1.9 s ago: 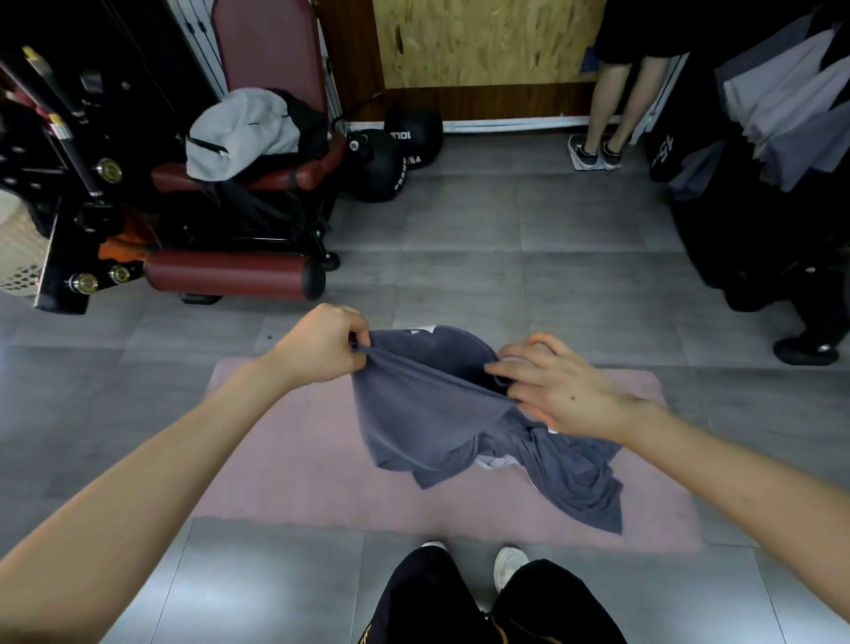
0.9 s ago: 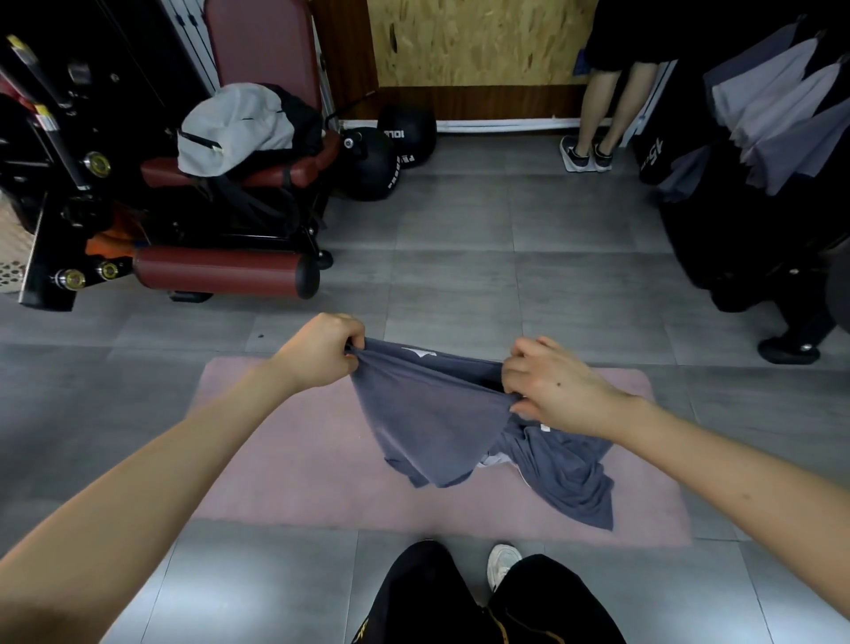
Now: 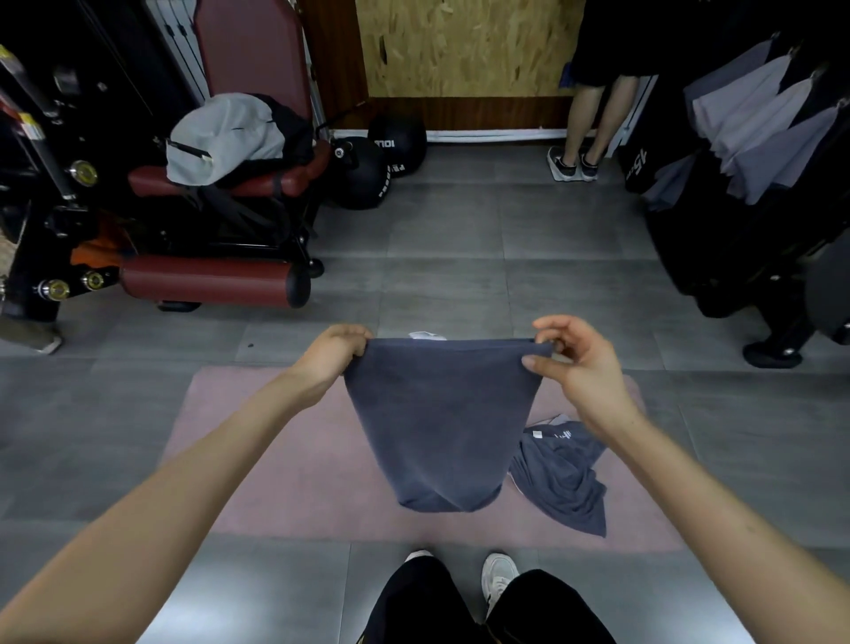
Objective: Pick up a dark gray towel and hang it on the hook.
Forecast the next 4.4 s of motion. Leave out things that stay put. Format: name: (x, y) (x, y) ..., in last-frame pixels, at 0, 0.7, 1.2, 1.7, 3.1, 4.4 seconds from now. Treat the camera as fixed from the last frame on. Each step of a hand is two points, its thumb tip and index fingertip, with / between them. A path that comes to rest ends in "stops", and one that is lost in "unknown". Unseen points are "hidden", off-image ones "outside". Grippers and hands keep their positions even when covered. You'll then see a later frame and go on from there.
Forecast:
dark gray towel: (445, 418) (435, 355) (421, 380) (432, 378) (389, 384) (609, 307)
left hand: (360, 357)/(363, 355) (421, 285)/(425, 285) (323, 302)/(313, 319) (329, 345)/(327, 346) (329, 357)/(315, 331) (534, 263)/(534, 245)
right hand: (523, 364)/(536, 327) (481, 389)/(477, 366) (469, 342)/(480, 353) (427, 307)/(416, 288) (439, 324)/(438, 323) (684, 249)/(690, 236)

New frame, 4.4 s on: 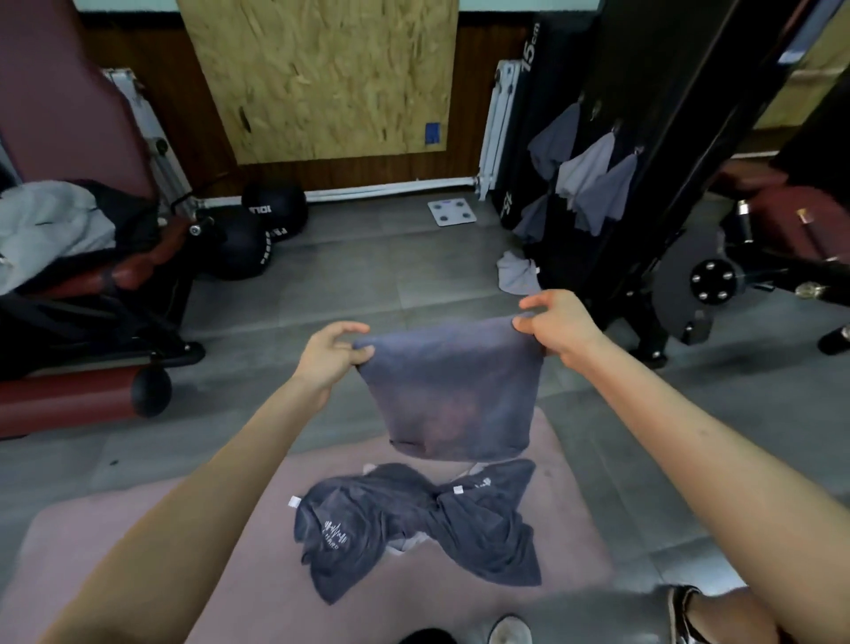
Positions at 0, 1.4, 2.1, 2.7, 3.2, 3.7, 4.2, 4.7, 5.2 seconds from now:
dark gray towel: (456, 388) (546, 193) (556, 137) (549, 146) (564, 170) (566, 170) (564, 166) stops
left hand: (373, 354)/(370, 333) (522, 140)/(526, 140) (575, 86)/(575, 84) (571, 99)/(570, 97) (588, 123)/(582, 128) (590, 125)/(582, 128) (585, 123)/(584, 127) (551, 128)/(551, 125) (497, 217)/(494, 215)
right hand: (510, 321)/(516, 304) (565, 134)/(560, 134) (578, 82)/(579, 81) (578, 107)/(576, 108) (592, 131)/(588, 133) (590, 133)/(588, 138) (580, 133)/(590, 127) (557, 152)/(560, 146) (513, 235)/(517, 240)

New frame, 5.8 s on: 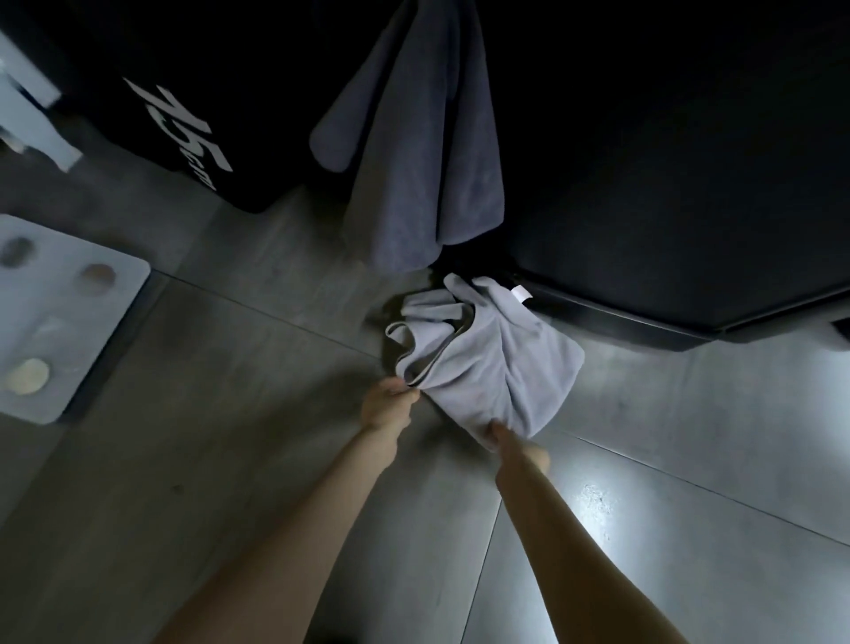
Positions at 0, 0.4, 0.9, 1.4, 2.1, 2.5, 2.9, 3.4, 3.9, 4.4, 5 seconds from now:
light gray towel: (485, 359) (517, 426) hidden hidden hidden hidden hidden hidden hidden hidden hidden
left hand: (416, 392)/(413, 388) (438, 410)/(445, 375) unknown
right hand: (489, 420)/(498, 440) (565, 403)/(558, 415) unknown

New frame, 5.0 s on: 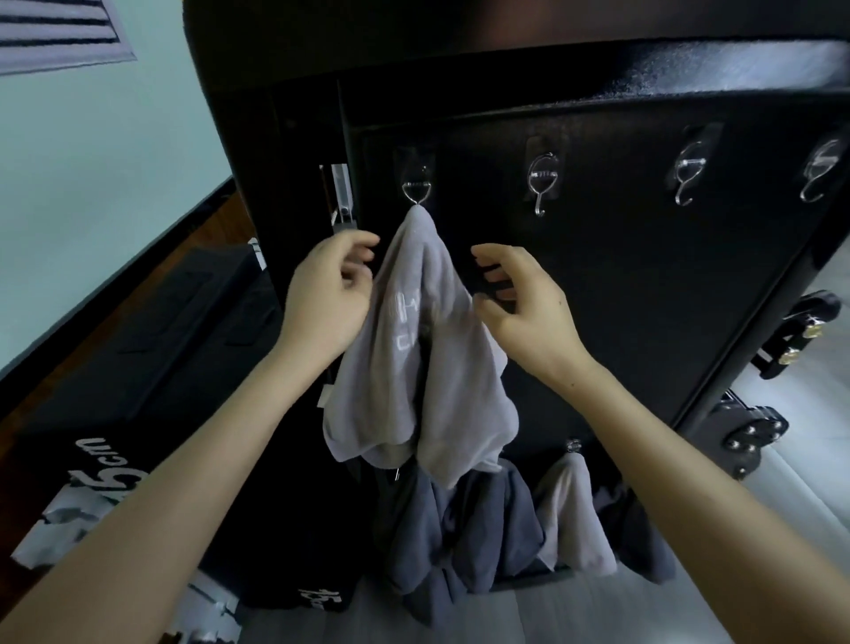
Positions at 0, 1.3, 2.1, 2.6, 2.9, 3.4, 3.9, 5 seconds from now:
left hand: (364, 265)/(377, 233) outside outside unknown
right hand: (480, 297)/(473, 244) outside outside outside outside outside outside outside

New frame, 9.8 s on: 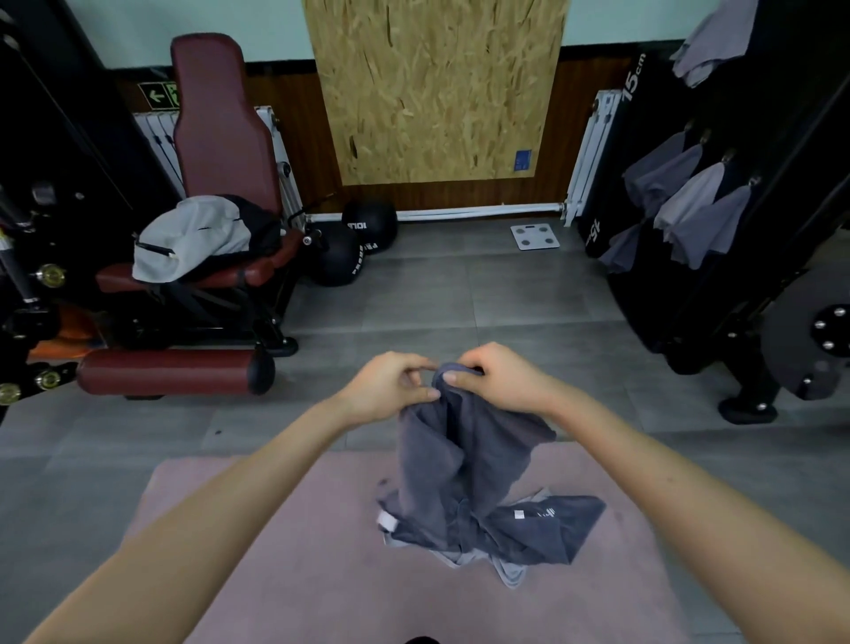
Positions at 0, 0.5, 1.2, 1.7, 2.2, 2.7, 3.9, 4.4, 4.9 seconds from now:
dark gray towel with logo: (456, 451) (462, 462) (468, 445) (463, 477) (485, 422) (453, 458) (461, 441) (404, 378) (405, 433)
left hand: (437, 394)/(441, 369) (441, 381)/(445, 382) (419, 371)/(410, 341) (441, 386)/(439, 368) (419, 360)/(414, 373) (425, 341)/(438, 343) (449, 330)/(436, 331) (340, 240)/(332, 241) (250, 360)/(243, 359)
right hand: (443, 374)/(474, 387) (545, 426)/(526, 417) (482, 365)/(476, 330) (467, 380)/(466, 381) (511, 352)/(510, 357) (548, 367)/(529, 348) (477, 397)/(484, 399) (494, 438)/(498, 443) (589, 471)/(571, 447)

